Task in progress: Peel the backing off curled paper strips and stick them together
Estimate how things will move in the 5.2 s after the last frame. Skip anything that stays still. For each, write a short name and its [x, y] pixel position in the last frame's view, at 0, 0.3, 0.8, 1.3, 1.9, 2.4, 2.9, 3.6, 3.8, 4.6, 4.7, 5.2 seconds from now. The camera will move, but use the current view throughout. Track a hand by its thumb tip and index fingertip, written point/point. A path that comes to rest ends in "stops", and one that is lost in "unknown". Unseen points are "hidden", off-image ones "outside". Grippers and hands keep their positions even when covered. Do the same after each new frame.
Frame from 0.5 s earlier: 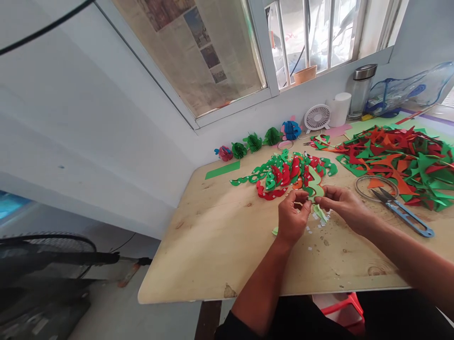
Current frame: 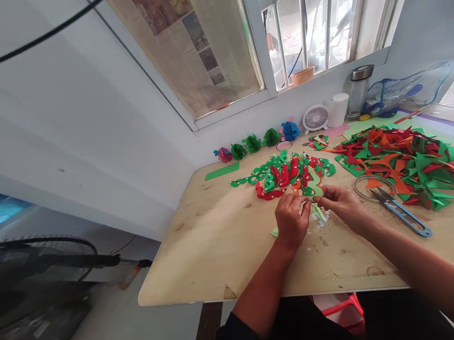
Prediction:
left hand: [310, 202]/[313, 200] [309, 202]/[312, 202] [309, 202]/[310, 201] [306, 201]/[308, 201] [306, 202]/[310, 201] [308, 201]/[309, 199] [306, 201]/[308, 201] [300, 203]/[301, 207] [296, 204]/[301, 203] [308, 202]/[309, 201] stops

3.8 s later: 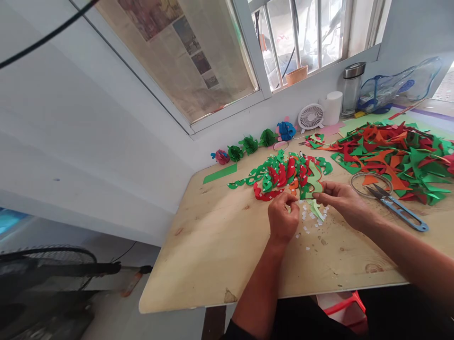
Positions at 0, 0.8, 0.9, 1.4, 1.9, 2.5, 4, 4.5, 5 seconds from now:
light green wavy paper cutout stack: [315, 182] [309, 187] [308, 187] [316, 187] [317, 185] [326, 179] [317, 186] [312, 192] [314, 191]
light green curled paper strip: [316, 211] [316, 211] [316, 211] [316, 211] [316, 211] [316, 211] [295, 196] stops
left hand: [294, 204]/[298, 202] [305, 202]/[306, 201] [304, 201]/[306, 201] [306, 201]/[307, 199] [306, 197]/[307, 197] [306, 212]/[309, 208] [291, 194]/[289, 195] [291, 195]/[288, 196] [294, 198]/[296, 191]
right hand: [311, 193]/[317, 200] [308, 199]/[312, 204] [308, 199]/[310, 204] [307, 198]/[312, 203] [312, 192]/[314, 199] [317, 185]/[321, 190] [311, 197]/[313, 201] [308, 205]/[305, 205] [313, 201]/[310, 205]

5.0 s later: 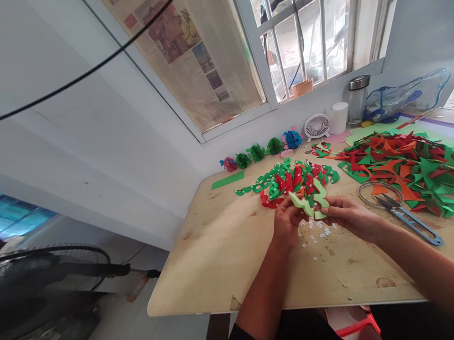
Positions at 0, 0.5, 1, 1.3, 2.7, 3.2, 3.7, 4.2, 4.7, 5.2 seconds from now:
light green wavy paper cutout stack: [320, 199] [320, 199] [319, 201] [318, 203] [316, 209] stops
left hand: [300, 205]/[302, 198] [306, 207]/[308, 201] [303, 206]/[303, 207] [297, 203]/[295, 206] [315, 207]/[309, 214] [314, 206]/[308, 214] [313, 206]/[307, 213] [315, 207]/[307, 213] [315, 208]/[307, 211] [315, 208]/[305, 209]
right hand: [319, 209]/[317, 213] [321, 209]/[314, 210] [321, 214]/[316, 215] [320, 216]/[315, 218] [312, 220]/[318, 226] stops

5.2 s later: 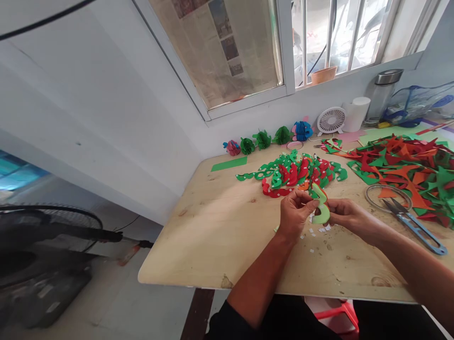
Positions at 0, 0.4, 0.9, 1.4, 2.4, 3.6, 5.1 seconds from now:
light green wavy paper cutout stack: [321, 205] [321, 205] [320, 204] [317, 202] [317, 202] [323, 208] [324, 227]
left hand: [324, 203]/[311, 203] [323, 202]/[311, 203] [322, 201]/[309, 201] [317, 199]/[306, 200] [317, 199]/[307, 199] [322, 205]/[318, 204] [316, 209]/[316, 206]
right hand: [318, 217]/[318, 221] [318, 217]/[320, 222] [318, 214]/[317, 221] [323, 209]/[315, 212] [318, 209]/[319, 215] [323, 201]/[319, 203] [319, 214]/[317, 220]

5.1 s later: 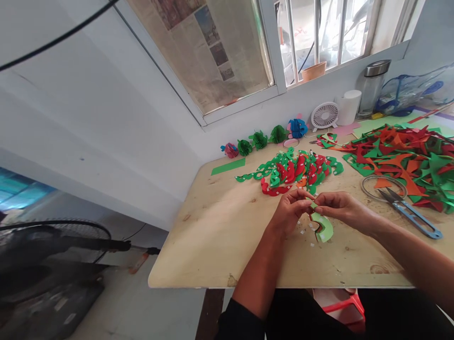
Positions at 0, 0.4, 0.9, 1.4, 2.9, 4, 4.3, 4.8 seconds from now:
right hand: [315, 208]/[314, 214] [313, 209]/[313, 214] [314, 208]/[314, 214] [313, 205]/[312, 211] [318, 200]/[317, 204] stops

